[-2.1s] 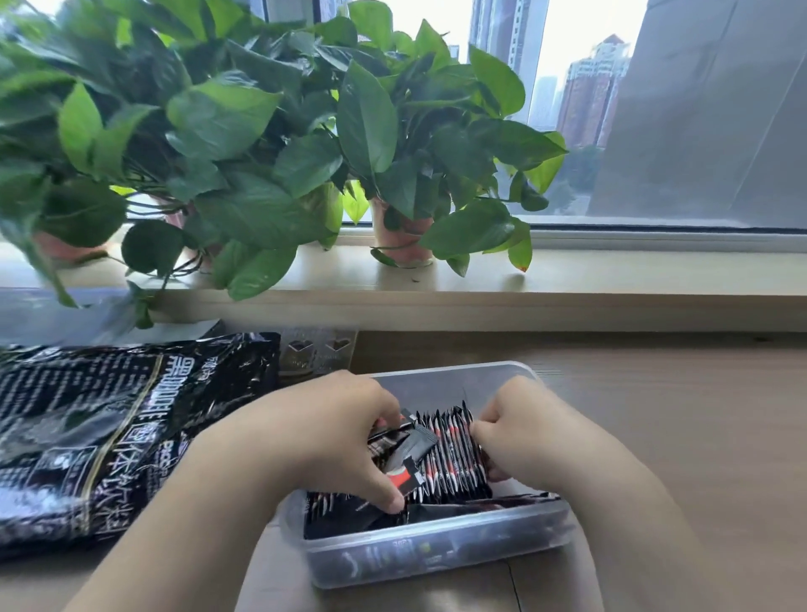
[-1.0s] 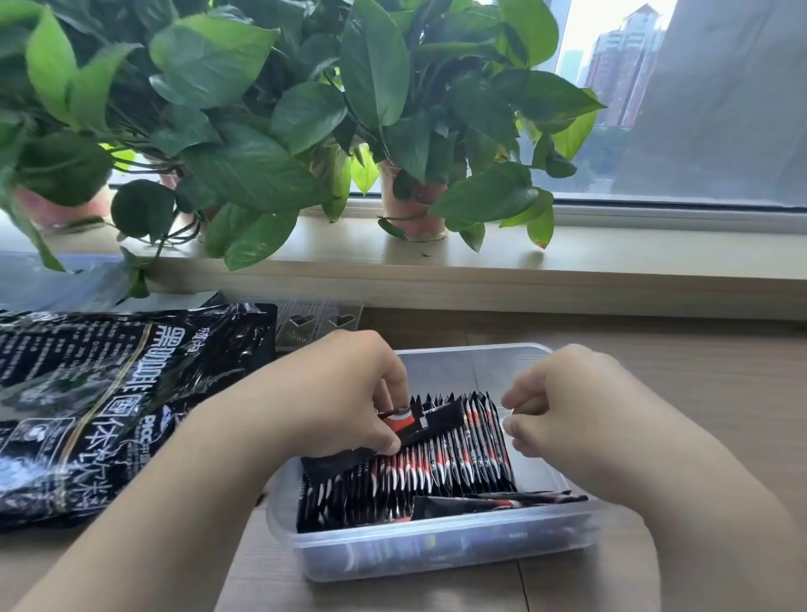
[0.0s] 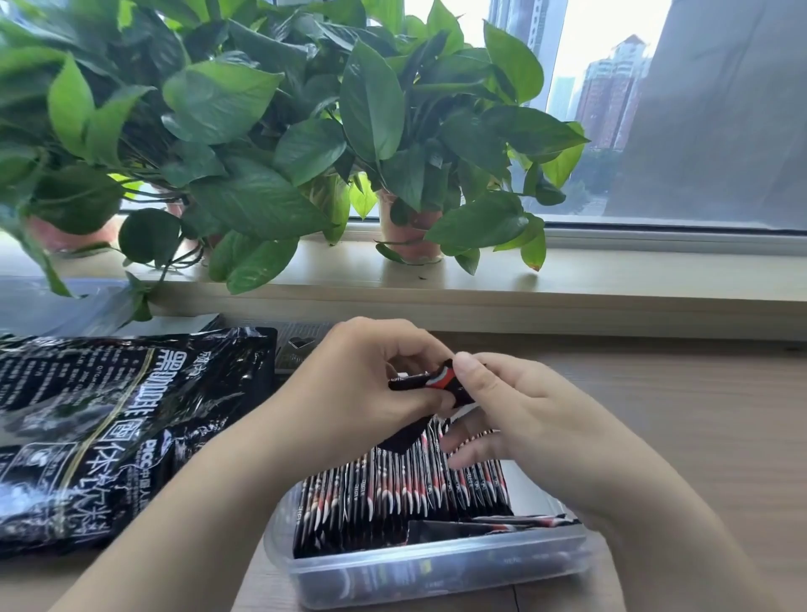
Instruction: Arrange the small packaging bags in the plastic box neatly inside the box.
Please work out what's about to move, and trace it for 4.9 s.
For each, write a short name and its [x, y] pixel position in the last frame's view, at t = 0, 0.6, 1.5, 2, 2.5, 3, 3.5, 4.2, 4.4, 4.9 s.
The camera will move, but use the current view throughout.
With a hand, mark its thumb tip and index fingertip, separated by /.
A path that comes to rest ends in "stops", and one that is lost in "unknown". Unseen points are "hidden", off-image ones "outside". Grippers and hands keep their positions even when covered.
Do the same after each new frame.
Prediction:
bunch of black and red sachets: [429, 391] [436, 370] [448, 356] [455, 353] [452, 354] [456, 382] [456, 388] [512, 432] [519, 440] [506, 465]
left hand: [451, 402]/[458, 382] [463, 389]/[467, 354] [453, 337]/[476, 341] [453, 361]/[456, 325] [448, 360]/[449, 334] [460, 387]/[456, 360] [464, 386]/[461, 372] [434, 452]/[446, 432] [422, 470]/[443, 443] [422, 472]/[442, 443]
right hand: [453, 360]/[429, 392] [466, 353]/[442, 372] [489, 328]/[460, 334] [494, 351]/[475, 336] [469, 362]/[476, 335] [459, 400]/[452, 373] [459, 405]/[451, 397] [521, 421]/[550, 431] [526, 428]/[552, 422] [477, 459]/[535, 461]

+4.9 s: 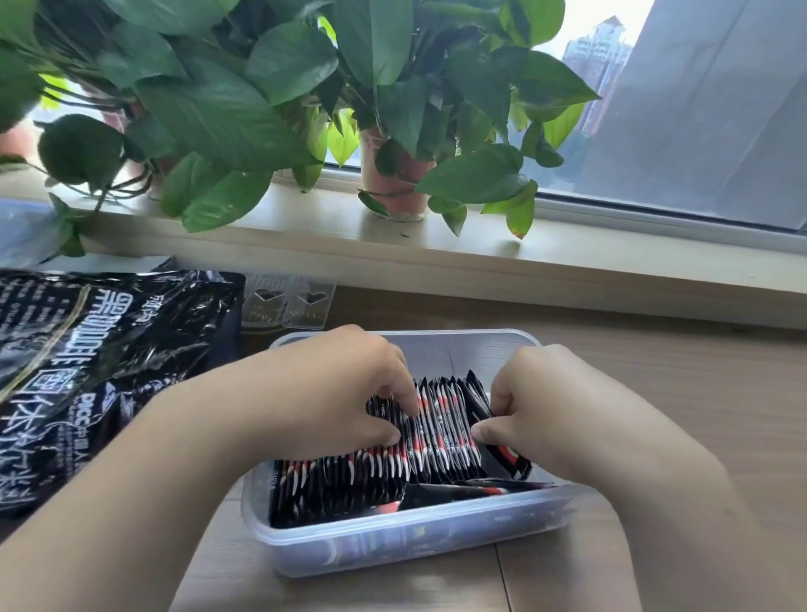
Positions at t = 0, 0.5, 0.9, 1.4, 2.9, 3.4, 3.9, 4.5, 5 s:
bunch of black and red sachets: hidden [438, 497] [438, 497] [438, 497] hidden hidden hidden [437, 397] [439, 314]
left hand: [407, 435]/[429, 406] [419, 436]/[425, 410] [424, 430]/[427, 409] [432, 419]/[430, 410] unknown
right hand: [464, 423]/[522, 426] [477, 414]/[478, 405] stops

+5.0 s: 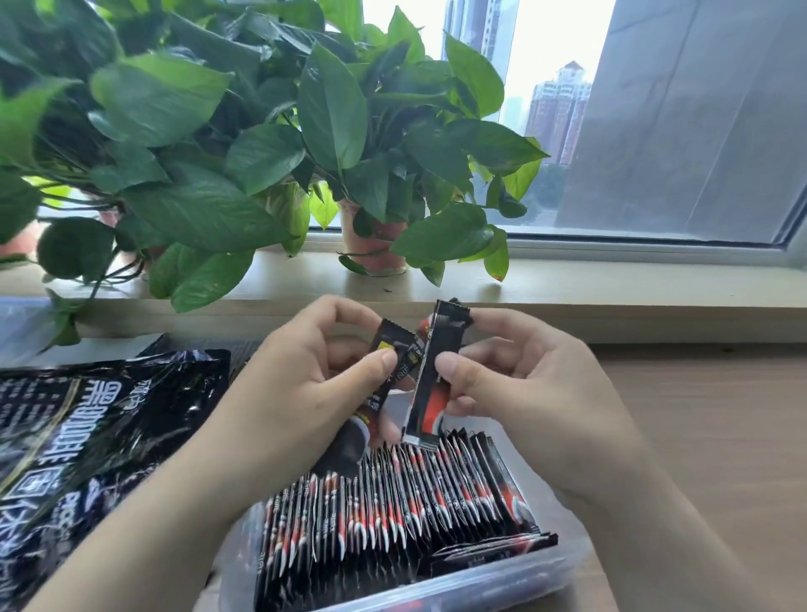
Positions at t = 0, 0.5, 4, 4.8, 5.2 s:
bunch of black and red sachets: [406, 382] [387, 378] [395, 379] [402, 397] [397, 386]
left hand: [394, 347]/[383, 341] [388, 340]/[402, 339] [422, 402]/[412, 396] [448, 433]/[416, 419] [437, 412]/[430, 367]
right hand: [438, 367]/[443, 320] [394, 387]/[427, 299] [387, 423]/[391, 345] [398, 394]/[409, 362] [442, 370]/[433, 355]

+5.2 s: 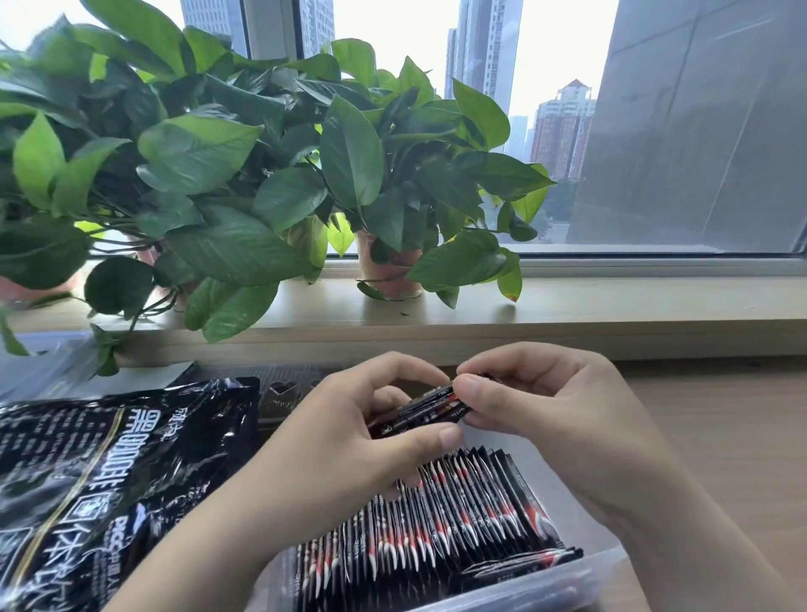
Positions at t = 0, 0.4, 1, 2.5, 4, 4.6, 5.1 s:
bunch of black and red sachets: [422, 410] [434, 392] [446, 427] [574, 375] [593, 435] [532, 434] [513, 471]
left hand: [462, 435]/[453, 391] [435, 387]/[441, 356] [447, 419]/[450, 400] [479, 451]/[548, 481] [497, 478]/[502, 485] [504, 490]/[520, 494] [474, 496]/[520, 479]
right hand: [465, 394]/[455, 380] [491, 379]/[478, 367] [449, 447]/[440, 402] [560, 375]/[574, 372] [566, 423]/[577, 418] [525, 428]/[574, 444] [499, 464]/[545, 469]

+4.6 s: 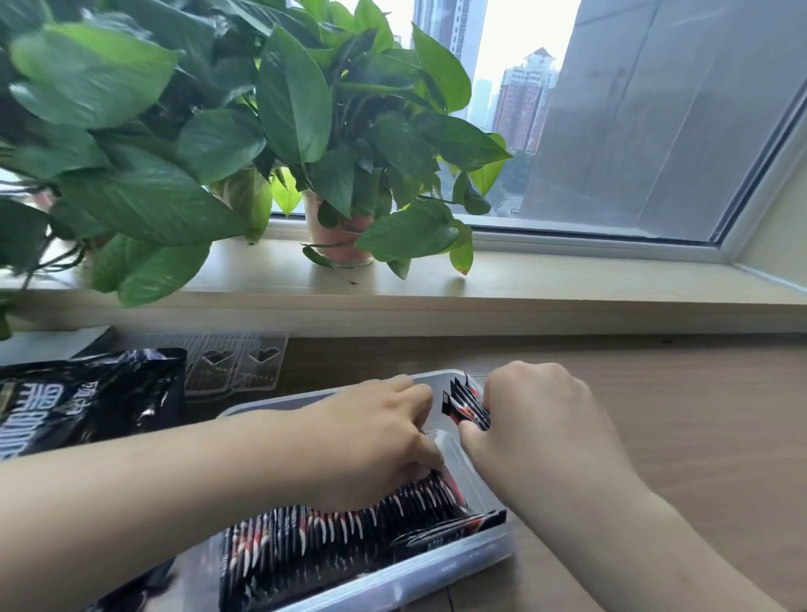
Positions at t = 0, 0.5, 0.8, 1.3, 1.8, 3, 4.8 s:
bunch of black and red sachets: [470, 410] [451, 443] [462, 448] [461, 448] [473, 452] hidden hidden
bunch of black and red sachets: [444, 533] [444, 533] [444, 533] [444, 533] [444, 533] [444, 533] [432, 573]
clear plastic box: [359, 505] [376, 509] [391, 514] [390, 512] [391, 510] [403, 507] [379, 506]
left hand: [441, 461]/[456, 463] [413, 468]/[457, 450] [425, 475]/[460, 445] [425, 474]/[462, 446] [421, 468]/[479, 428] [371, 530]/[402, 446] unknown
right hand: [465, 404]/[508, 420] [439, 435]/[480, 442] [440, 438]/[473, 432] [455, 464]/[466, 439] [463, 456]/[473, 432] [492, 416]/[479, 417] [458, 509]/[440, 551]

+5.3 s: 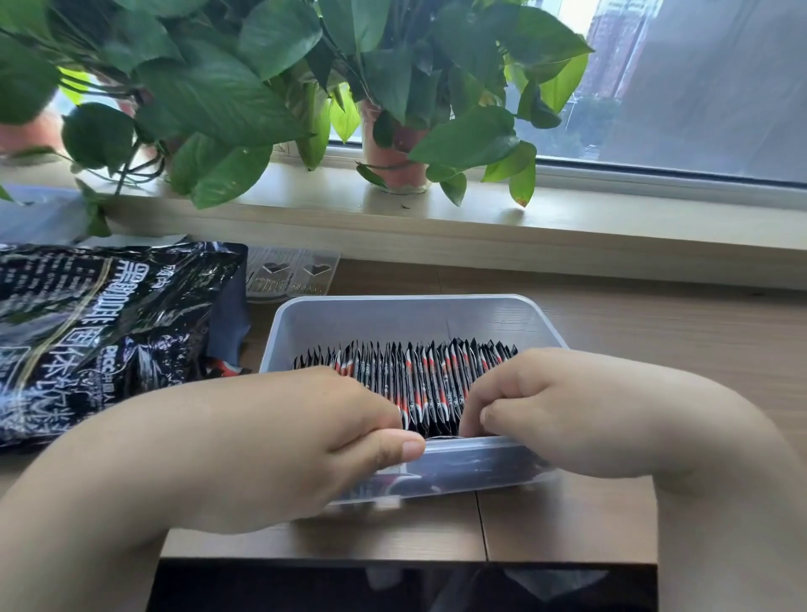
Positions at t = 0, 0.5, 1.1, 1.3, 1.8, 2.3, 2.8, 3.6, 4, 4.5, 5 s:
bunch of black and red sachets: [454, 454] [451, 447] [453, 441] [457, 433] [443, 402] [496, 267] [413, 255] [396, 255] [369, 251] [373, 252] [380, 261]
left hand: [433, 416]/[412, 441] [431, 421]/[405, 441] [434, 449]/[396, 465] [433, 456]/[405, 455] [383, 403]/[402, 401] [369, 271]/[373, 250] [408, 265]/[394, 268] [397, 255]/[382, 248] [377, 247]/[351, 149] [380, 244]/[371, 182] [363, 237]/[346, 167]
right hand: [481, 403]/[462, 436] [470, 417]/[507, 435] [474, 436]/[453, 443] [479, 435]/[456, 442] [489, 406]/[463, 404] [502, 261]/[484, 252] [398, 251]/[399, 240] [398, 247]/[376, 235] [362, 257]/[369, 160] [381, 262]/[357, 168] [344, 300]/[358, 182]

